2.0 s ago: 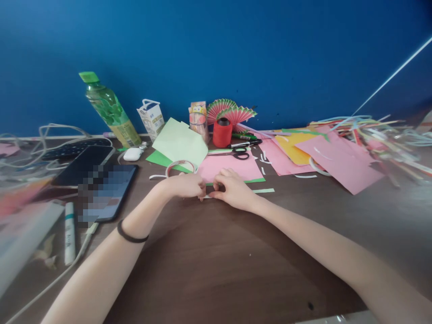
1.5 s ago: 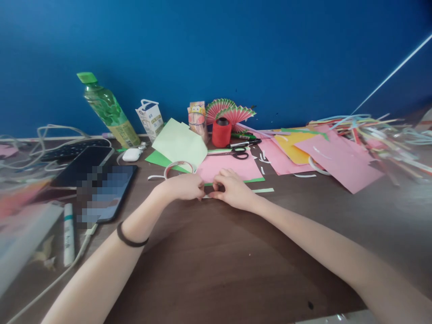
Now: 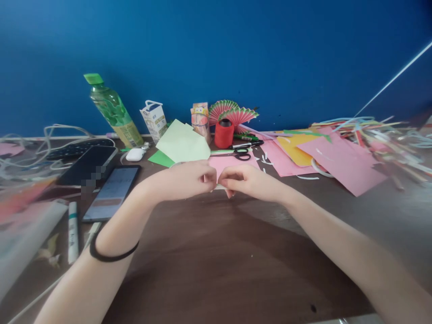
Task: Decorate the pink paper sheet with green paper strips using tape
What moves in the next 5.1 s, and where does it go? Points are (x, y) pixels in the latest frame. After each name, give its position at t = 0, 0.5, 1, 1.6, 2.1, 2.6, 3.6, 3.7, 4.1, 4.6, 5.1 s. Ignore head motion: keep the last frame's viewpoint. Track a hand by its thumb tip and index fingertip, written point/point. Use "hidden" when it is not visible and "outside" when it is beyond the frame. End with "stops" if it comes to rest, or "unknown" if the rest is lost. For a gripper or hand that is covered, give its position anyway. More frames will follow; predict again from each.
light green paper strip: (219, 187) (223, 191) (224, 191) (244, 189) (241, 195) (249, 192) (239, 192) (239, 192) (237, 195) (236, 195) (223, 195)
left hand: (211, 184)/(209, 191) (219, 189)/(209, 194) (220, 190)/(210, 196) (218, 174)/(210, 185) (222, 169)/(214, 183) (209, 152)/(211, 168) (225, 157)/(226, 163) (225, 157)/(227, 163) (223, 156)/(225, 162) (219, 154)/(221, 159) (228, 156)/(223, 160)
right hand: (224, 184)/(222, 190) (224, 188)/(228, 195) (223, 188)/(229, 197) (224, 181)/(222, 181) (223, 186)/(217, 186) (221, 176)/(222, 178) (231, 164)/(225, 157) (230, 165)/(223, 153) (234, 164)/(227, 162) (234, 164)/(230, 164) (233, 160)/(229, 161)

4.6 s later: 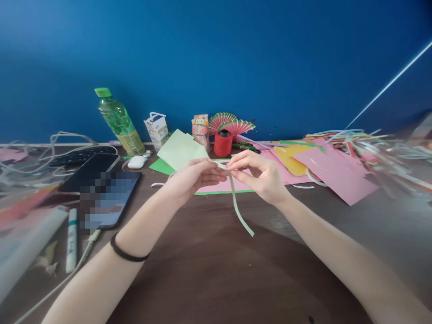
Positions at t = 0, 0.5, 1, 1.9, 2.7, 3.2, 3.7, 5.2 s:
light green paper strip: (235, 203) (223, 203) (219, 207) (217, 210) (187, 234) (205, 215) (205, 215) (209, 209)
left hand: (219, 164)/(221, 169) (228, 166)/(223, 170) (237, 174)/(233, 177) (239, 175)/(236, 176) (237, 171)/(233, 174) (236, 173)/(232, 176) stops
right hand: (233, 173)/(229, 174) (233, 170)/(228, 171) (233, 170)/(229, 169) (233, 167)/(234, 166) (234, 166)/(230, 168) (237, 159)/(235, 162) (235, 163)/(237, 165) (234, 165)/(238, 166)

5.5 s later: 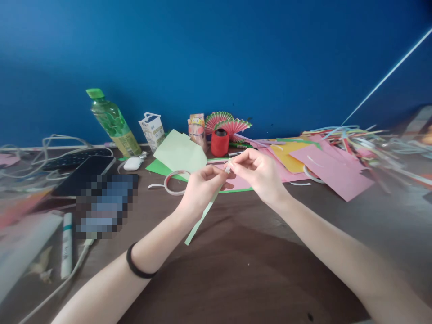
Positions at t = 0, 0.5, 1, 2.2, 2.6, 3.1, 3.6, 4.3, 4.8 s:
light green paper strip: (206, 210) (211, 208) (215, 210) (217, 208) (217, 210) (222, 212) (223, 199) (260, 191) (222, 194)
left hand: (231, 173)/(228, 179) (232, 173)/(228, 179) (231, 174)/(227, 181) (231, 170)/(235, 179) (232, 173)/(233, 184) (233, 179)/(229, 187) (220, 163)/(222, 169) (216, 166)/(211, 172) (191, 159)/(197, 161)
right hand: (230, 165)/(234, 167) (230, 165)/(236, 167) (230, 164)/(243, 158) (228, 165)/(233, 172) (229, 165)/(233, 174) (226, 169)/(231, 177) (217, 182)/(218, 180) (228, 175)/(227, 180) (228, 192)/(227, 196)

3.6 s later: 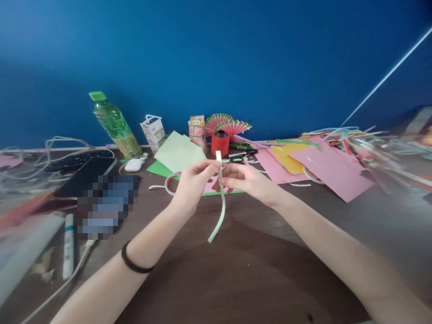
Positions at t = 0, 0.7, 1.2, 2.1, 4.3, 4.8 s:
light green paper strip: (223, 200) (259, 192) (222, 195) (225, 202) stops
roll of white tape: (177, 184) (177, 184) (177, 184) (183, 173) (170, 184) (174, 184)
left hand: (221, 165)/(222, 170) (216, 167)/(211, 174) (192, 160)/(198, 163) (187, 184)/(190, 183) (179, 181)/(179, 183) (208, 175)/(206, 179)
right hand: (217, 183)/(218, 181) (228, 176)/(228, 181) (229, 193)/(227, 198) (222, 175)/(215, 175) (229, 167)/(235, 168) (228, 169)/(233, 169)

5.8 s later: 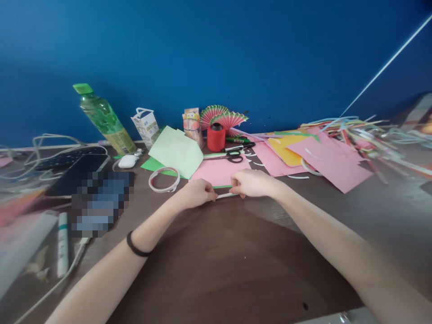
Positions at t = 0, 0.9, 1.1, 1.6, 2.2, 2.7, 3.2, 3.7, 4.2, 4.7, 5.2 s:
light green paper strip: (222, 196) (222, 196) (222, 196) (223, 196) (222, 196) (221, 196) (217, 197) (222, 195) (207, 204) stops
roll of white tape: (165, 180) (165, 180) (165, 180) (165, 180) (165, 180) (165, 180) (165, 180) (165, 180) (168, 181) (179, 164) (213, 160)
left hand: (218, 197)/(213, 202) (216, 196)/(213, 201) (215, 196)/(213, 201) (215, 197)/(213, 200) (214, 197)/(212, 200) (215, 196)/(211, 200) (213, 197)/(205, 201) (216, 195)/(207, 197) (182, 170)/(174, 178) (185, 169)/(182, 170) (209, 171)/(213, 161)
right hand: (234, 192)/(237, 193) (233, 193)/(236, 195) (233, 194)/(237, 196) (234, 194)/(237, 196) (240, 192)/(244, 191) (228, 197)/(239, 191) (234, 195)/(241, 191) (233, 195)/(242, 191) (231, 197)/(238, 195) (222, 176)/(223, 181) (226, 161)/(221, 156)

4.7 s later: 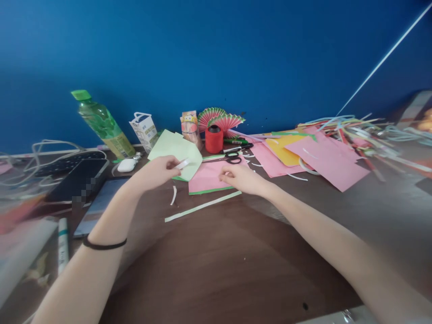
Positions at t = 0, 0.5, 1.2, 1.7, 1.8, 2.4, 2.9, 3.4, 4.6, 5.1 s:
roll of white tape: (177, 167) (209, 163) (204, 161) (204, 161) (203, 161) (204, 163) (205, 170) (203, 172) (199, 172) (197, 169)
left hand: (183, 172)/(180, 172) (207, 174)/(211, 164) (208, 169)/(210, 151) (207, 169)/(211, 150) (207, 169)/(211, 150) (208, 172)/(214, 157) (210, 176)/(210, 172) (212, 176)/(210, 174) (207, 174)/(205, 172) (204, 172)/(203, 170)
right hand: (221, 178)/(222, 182) (224, 163)/(218, 158) (221, 172)/(207, 160) (224, 170)/(207, 155) (224, 170)/(207, 155) (220, 167)/(216, 160) (215, 168)/(218, 170) (238, 163)/(229, 154) (237, 164)/(227, 155) (236, 167)/(229, 161)

